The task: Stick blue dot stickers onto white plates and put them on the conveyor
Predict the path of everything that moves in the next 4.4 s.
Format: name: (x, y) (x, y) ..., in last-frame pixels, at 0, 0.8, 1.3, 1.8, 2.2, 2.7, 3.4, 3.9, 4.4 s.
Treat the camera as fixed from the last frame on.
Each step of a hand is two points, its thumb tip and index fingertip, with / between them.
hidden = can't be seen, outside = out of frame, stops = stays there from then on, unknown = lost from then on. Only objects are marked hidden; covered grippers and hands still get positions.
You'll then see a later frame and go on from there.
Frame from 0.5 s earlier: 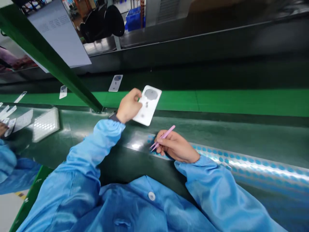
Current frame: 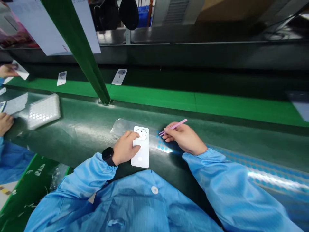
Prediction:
pink tweezers: (173, 127) (173, 125) (165, 130) stops
white plate: (141, 147) (140, 150) (142, 152) stops
blue dot sticker: hidden (157, 136) (148, 142) (148, 143) (149, 143) (149, 142) (149, 143) (150, 145) hidden
left hand: (136, 146)/(139, 139) (139, 157)/(143, 152) (143, 153)/(145, 147) (144, 156)/(145, 147) (144, 155)/(144, 147) (144, 153)/(145, 147) (146, 160)/(147, 147) stops
right hand: (159, 128)/(165, 131) (160, 126)/(165, 131) (153, 130)/(157, 136) (151, 132)/(156, 138) stops

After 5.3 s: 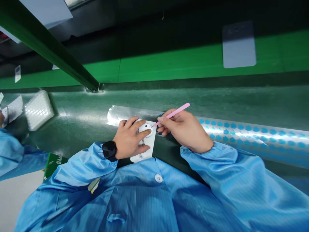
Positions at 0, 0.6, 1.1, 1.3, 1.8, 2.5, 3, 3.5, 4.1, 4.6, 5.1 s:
pink tweezers: (172, 115) (172, 114) (171, 115) (171, 114) (177, 113) (181, 114) (181, 114) (204, 112) (181, 102) (180, 100) (183, 99)
white plate: (145, 142) (145, 141) (145, 141) (145, 141) (144, 139) (124, 71) stops
white plate: (239, 45) (239, 45) (239, 45) (239, 45) (239, 45) (239, 45) (185, 17) (151, 124) (142, 137) (146, 137) (146, 138)
left hand: (148, 147)/(150, 132) (147, 147)/(149, 132) (148, 147)/(149, 134) (147, 148)/(147, 133) (147, 147)/(147, 125) (146, 33)/(142, 27) (175, 51)/(177, 36) (131, 116)/(134, 113) (126, 139)/(128, 144) (140, 144)/(140, 144) (151, 141)/(148, 132)
right hand: (155, 118)/(159, 122) (155, 119)/(159, 122) (153, 118)/(158, 122) (153, 117)/(159, 121) (164, 114)/(167, 119) (172, 114)/(170, 118) (175, 113)/(170, 119) (194, 112)/(188, 118) (163, 107)/(170, 110) (163, 105)/(169, 107) (165, 102)/(173, 107)

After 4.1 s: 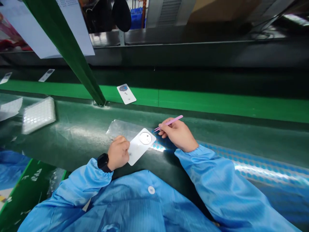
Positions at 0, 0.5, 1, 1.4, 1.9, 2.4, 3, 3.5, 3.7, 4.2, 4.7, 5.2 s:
pink tweezers: (168, 123) (168, 122) (170, 121) (163, 130) (163, 129) (163, 129) (163, 130) (163, 130) (163, 130) (168, 129) stops
white plate: (141, 146) (143, 148) (143, 150) (144, 151) (144, 151) (145, 151) (145, 151) (145, 151) (144, 152) stops
left hand: (124, 149)/(126, 154) (136, 155)/(136, 155) (144, 153)/(143, 145) (146, 155)/(145, 147) (146, 155)/(145, 147) (146, 154)/(145, 147) (147, 153)/(146, 146) (147, 152)/(148, 144) (147, 153)/(148, 143) (146, 153)/(148, 142) stops
right hand: (156, 125)/(161, 128) (156, 124)/(160, 126) (159, 121)/(163, 126) (150, 130)/(156, 135) (150, 129)/(155, 136) (150, 130)/(155, 136) (150, 131)/(155, 135) (150, 131)/(155, 135) (150, 131)/(155, 135) (156, 129)/(159, 133) stops

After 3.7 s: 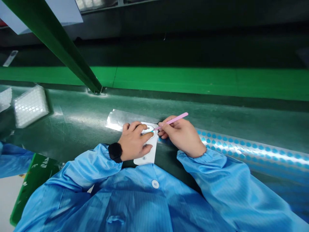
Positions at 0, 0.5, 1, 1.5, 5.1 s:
pink tweezers: (171, 121) (178, 120) (178, 121) (178, 120) hidden
white plate: (147, 144) (147, 144) (146, 143) (146, 143) (95, 73)
right hand: (155, 122)/(160, 127) (162, 121)/(166, 125) stops

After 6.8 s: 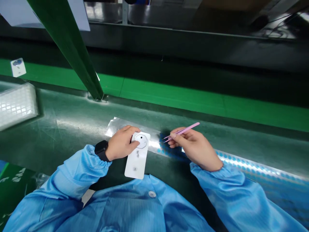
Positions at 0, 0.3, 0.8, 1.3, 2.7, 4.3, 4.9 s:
pink tweezers: (182, 132) (182, 138) (177, 140) (177, 138) (160, 129) stops
blue dot sticker: hidden hidden hidden (158, 148) (144, 143) (145, 142) hidden
left hand: (135, 141)/(139, 134) (135, 138)/(138, 131) (136, 138)/(139, 130) (139, 151)/(141, 133) (140, 153)/(143, 137) (140, 152)/(143, 146) (141, 155)/(143, 146)
right hand: (171, 133)/(170, 136) (168, 140)/(171, 142) (164, 141)/(166, 144) (167, 139)/(169, 145) (145, 131)/(151, 135) (146, 131)/(150, 135) unknown

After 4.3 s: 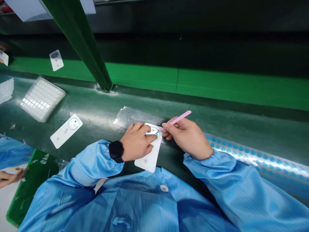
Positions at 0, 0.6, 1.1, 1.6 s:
pink tweezers: (175, 121) (174, 121) (174, 121) (181, 121)

